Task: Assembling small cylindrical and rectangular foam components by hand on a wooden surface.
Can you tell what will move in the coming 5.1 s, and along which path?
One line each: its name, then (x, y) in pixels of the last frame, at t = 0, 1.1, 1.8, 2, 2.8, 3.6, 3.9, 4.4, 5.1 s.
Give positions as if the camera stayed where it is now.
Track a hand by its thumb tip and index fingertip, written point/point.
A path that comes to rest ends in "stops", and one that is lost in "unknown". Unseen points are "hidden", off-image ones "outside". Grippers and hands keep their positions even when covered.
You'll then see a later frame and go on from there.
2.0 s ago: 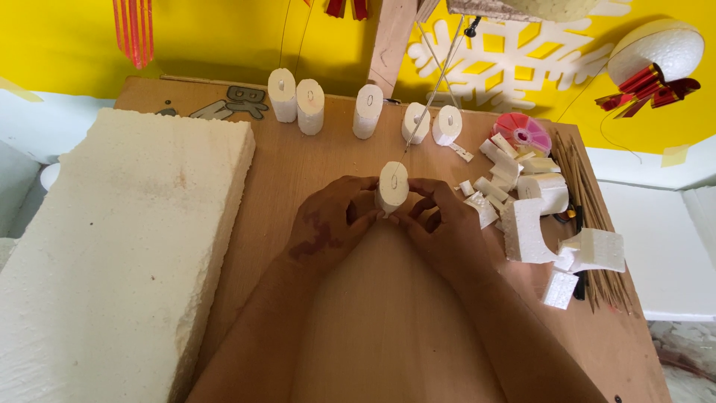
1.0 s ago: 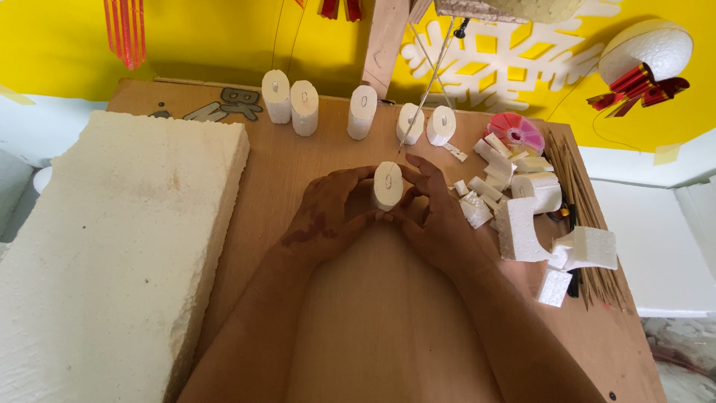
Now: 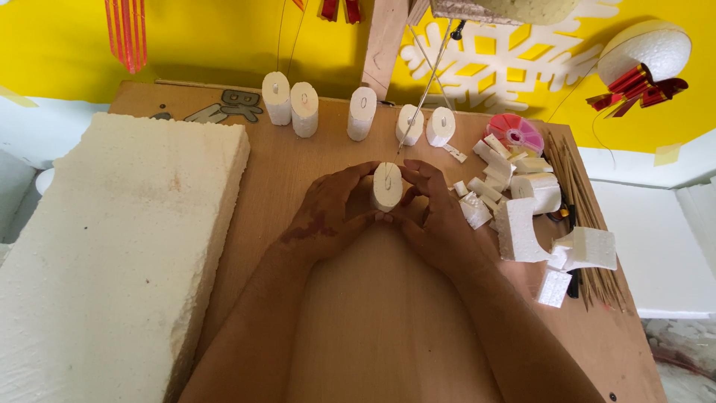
white oval foam cylinder with slot: (387, 186) (387, 191) (387, 197) (387, 199) (389, 238) (410, 233) (412, 234) (408, 229) (421, 229)
small white foam core piece: hidden hidden hidden hidden hidden hidden hidden (379, 229) (367, 263)
left hand: (380, 206)/(377, 161) (385, 212)/(383, 166) (381, 219)/(379, 173) (383, 220)/(382, 175) (383, 267)/(392, 212) (400, 248)/(398, 203) (404, 252)/(395, 210) (380, 226)/(381, 220) (390, 255)/(402, 182)
right hand: (389, 213)/(404, 164) (392, 217)/(407, 171) (399, 227)/(409, 181) (399, 227)/(410, 183) (396, 260)/(398, 213) (427, 247)/(421, 215) (429, 244)/(429, 214) (413, 259)/(420, 198) (415, 253)/(434, 179)

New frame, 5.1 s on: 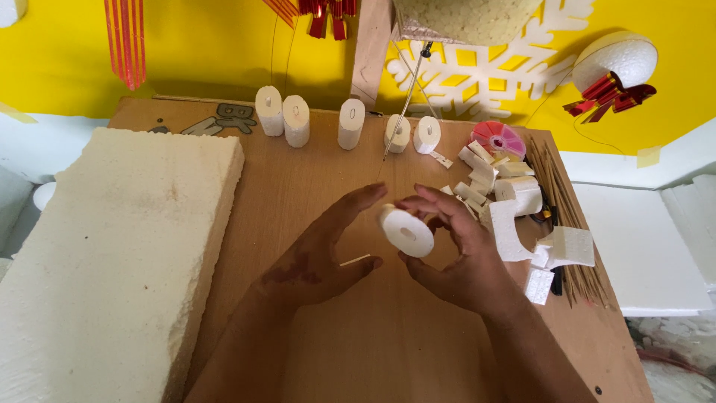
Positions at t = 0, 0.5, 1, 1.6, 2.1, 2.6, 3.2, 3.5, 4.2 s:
white oval foam cylinder with slot: (405, 231) (374, 215) (360, 214) (358, 244) (384, 241) (406, 235) (401, 251) (406, 241) (412, 212)
small white foam core piece: (356, 261) (356, 261) (442, 196) hidden hidden hidden hidden hidden hidden
left hand: (376, 255)/(386, 187) (374, 231)/(358, 193) (356, 212)/(354, 188) (355, 228)/(356, 220) (337, 205)/(371, 215) (377, 244)/(375, 203) (396, 257)/(398, 225) (388, 242)/(390, 214) (369, 220)/(373, 210)
right hand: (401, 254)/(415, 183) (365, 279)/(357, 245) (450, 213)/(452, 199) (524, 182)/(522, 175) (407, 251)/(388, 222) (438, 235)/(402, 210) (425, 209)/(400, 221) (386, 274)/(388, 219) (413, 233)/(420, 191)

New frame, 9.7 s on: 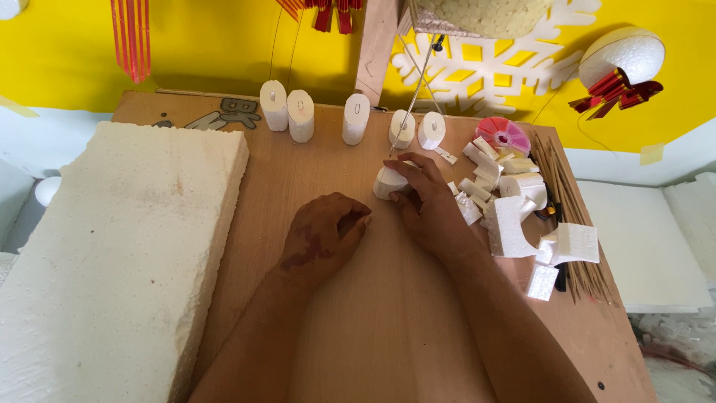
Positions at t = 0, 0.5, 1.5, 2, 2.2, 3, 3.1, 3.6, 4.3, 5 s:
white oval foam cylinder with slot: (390, 182) (391, 183) (390, 183) (391, 184) (391, 184) (392, 185) (392, 185) (393, 186) (402, 197) (365, 253)
left hand: (365, 216)/(365, 211) (365, 215)/(365, 212) (366, 215)/(365, 212) (366, 215)/(364, 211) (364, 217)/(364, 214) (364, 216)/(364, 211) (363, 216)/(364, 210) (364, 216)/(364, 211) (362, 220)/(365, 211) (354, 252)/(362, 230)
right hand: (397, 194)/(384, 163) (396, 196)/(384, 164) (397, 198)/(385, 166) (397, 196)/(384, 166) (397, 198)/(384, 167) (398, 198)/(383, 168) (399, 197)/(384, 167) (400, 198)/(385, 168) (407, 211)/(399, 180) (371, 202)/(388, 197)

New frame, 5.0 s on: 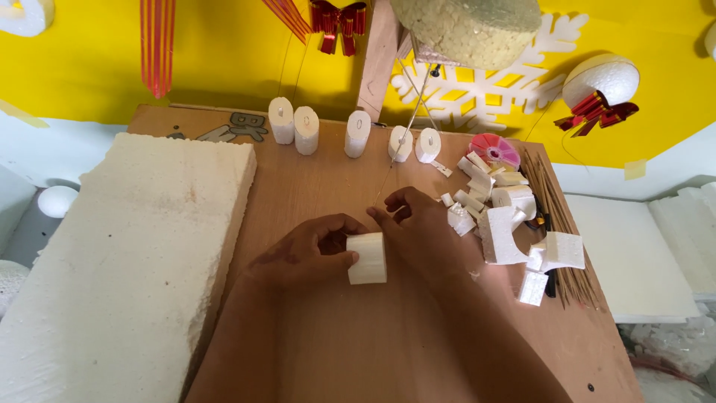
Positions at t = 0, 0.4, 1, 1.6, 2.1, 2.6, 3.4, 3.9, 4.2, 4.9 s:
white oval foam cylinder with slot: (367, 257) (369, 260) (381, 255) (390, 246) (381, 228) (396, 233) (396, 219) (396, 238) (398, 259) (381, 228)
left hand: (357, 257)/(365, 236) (357, 258)/(364, 239) (362, 263)/(380, 233) (380, 250)/(389, 211) (382, 232)/(371, 204) (381, 227)/(385, 208) (387, 245)/(380, 208) (374, 250)/(378, 217) (362, 245)/(370, 221) (367, 239)/(368, 205)
right hand: (372, 210)/(388, 206) (382, 202)/(385, 198) (445, 216)/(444, 221) (402, 244)/(395, 229) (398, 242)/(392, 200) (412, 233)/(399, 209) (409, 235)/(403, 196) (404, 233)/(402, 212) (397, 279)/(391, 218) (396, 254)/(394, 223)

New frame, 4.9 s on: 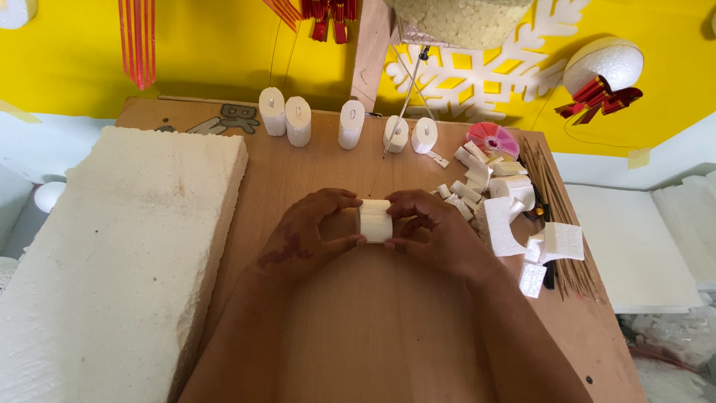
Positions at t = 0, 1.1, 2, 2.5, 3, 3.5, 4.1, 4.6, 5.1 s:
white oval foam cylinder with slot: (375, 221) (386, 239) (379, 209) (392, 209) (403, 230) (405, 237) (397, 232) (391, 214) (385, 205)
left hand: (360, 232)/(362, 197) (381, 265)/(387, 203) (366, 233)/(368, 194) (379, 246)/(370, 190) (385, 251)/(379, 203) (385, 249)/(381, 211) (378, 237)/(382, 206) (379, 235)/(378, 205) (374, 227)/(368, 181)
right hand: (390, 247)/(388, 215) (386, 258)/(392, 217) (393, 235)/(401, 182) (407, 219)/(392, 193) (428, 219)/(394, 208) (424, 219)/(389, 214) (422, 227)/(396, 202) (410, 224)/(405, 186) (415, 207)/(403, 191)

